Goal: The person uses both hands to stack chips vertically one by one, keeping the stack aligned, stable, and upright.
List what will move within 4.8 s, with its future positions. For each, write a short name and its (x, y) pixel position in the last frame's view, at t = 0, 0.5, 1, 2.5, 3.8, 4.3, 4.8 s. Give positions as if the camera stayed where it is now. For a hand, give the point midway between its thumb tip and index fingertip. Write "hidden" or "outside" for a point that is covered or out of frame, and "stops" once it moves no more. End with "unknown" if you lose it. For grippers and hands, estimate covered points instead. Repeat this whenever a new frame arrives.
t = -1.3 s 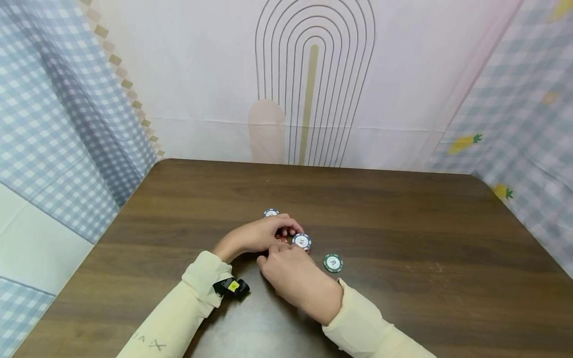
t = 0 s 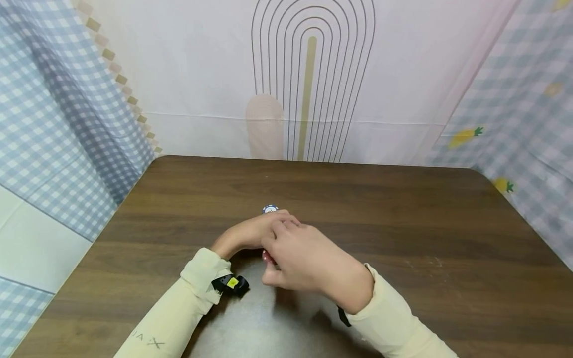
red poker chip: (266, 258) (281, 234) (297, 220) (298, 238) stops
right hand: (278, 260) (287, 236) (303, 221) (306, 242) (320, 241) (325, 252) (325, 257)

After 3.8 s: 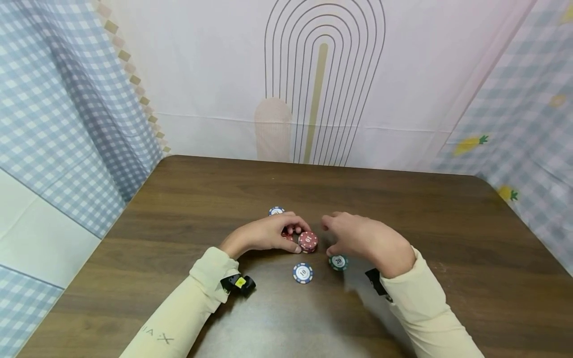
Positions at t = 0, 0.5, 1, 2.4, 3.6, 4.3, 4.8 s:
green poker chip: (338, 262) (336, 262) (327, 262) (329, 253) (311, 230) (304, 235) (303, 240)
right hand: (327, 243) (331, 254) (331, 259) (329, 250) (311, 234) (303, 235) (309, 243)

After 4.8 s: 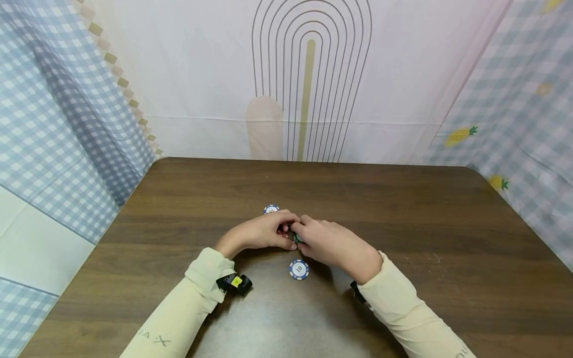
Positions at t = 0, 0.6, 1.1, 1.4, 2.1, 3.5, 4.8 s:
right hand: (303, 240) (301, 240) (301, 239) (298, 239) (299, 267) stops

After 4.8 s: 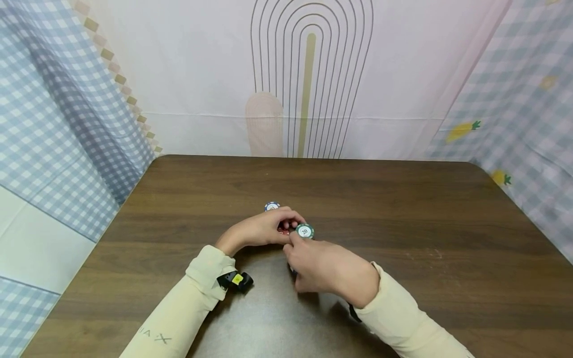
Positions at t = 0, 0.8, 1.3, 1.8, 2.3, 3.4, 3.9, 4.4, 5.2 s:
blue and white poker chip: (292, 267) (285, 241) (293, 231) (299, 234) (299, 235) (305, 232) stops
left hand: (302, 233) (301, 232) (300, 237) (300, 236) (300, 236) (304, 233) (304, 233) (301, 231) (286, 235)
right hand: (301, 268) (297, 240) (299, 231) (302, 231) (304, 233) stops

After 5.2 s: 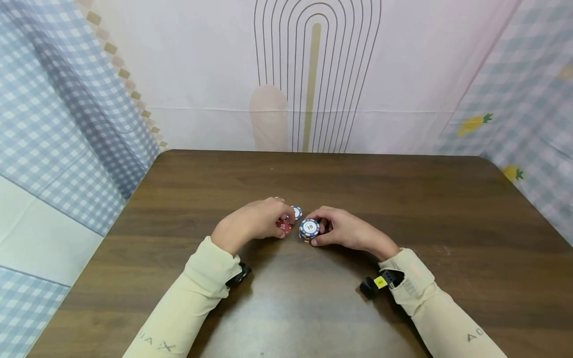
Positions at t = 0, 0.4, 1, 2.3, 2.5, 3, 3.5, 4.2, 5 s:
red poker chip: (285, 225) (285, 227) (285, 227) (305, 214) (317, 216) (313, 226) stops
left hand: (289, 230) (289, 228) (284, 228) (311, 218) (321, 219) (318, 227) (315, 229) (300, 198) (266, 215)

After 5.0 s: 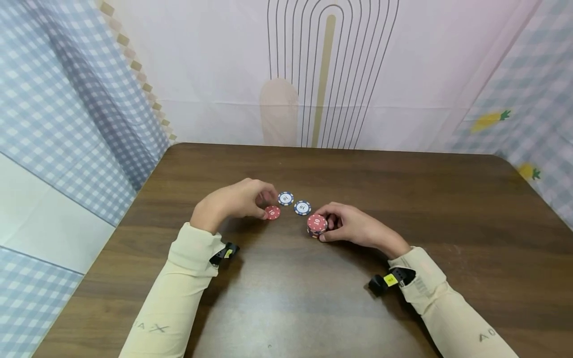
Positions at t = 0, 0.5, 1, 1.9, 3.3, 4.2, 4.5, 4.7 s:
red poker chip: (272, 212) (273, 212) (277, 212) (274, 213) (317, 218) stops
left hand: (274, 210) (275, 214) (279, 213) (278, 218) (322, 222) (324, 220) (316, 195) (306, 190)

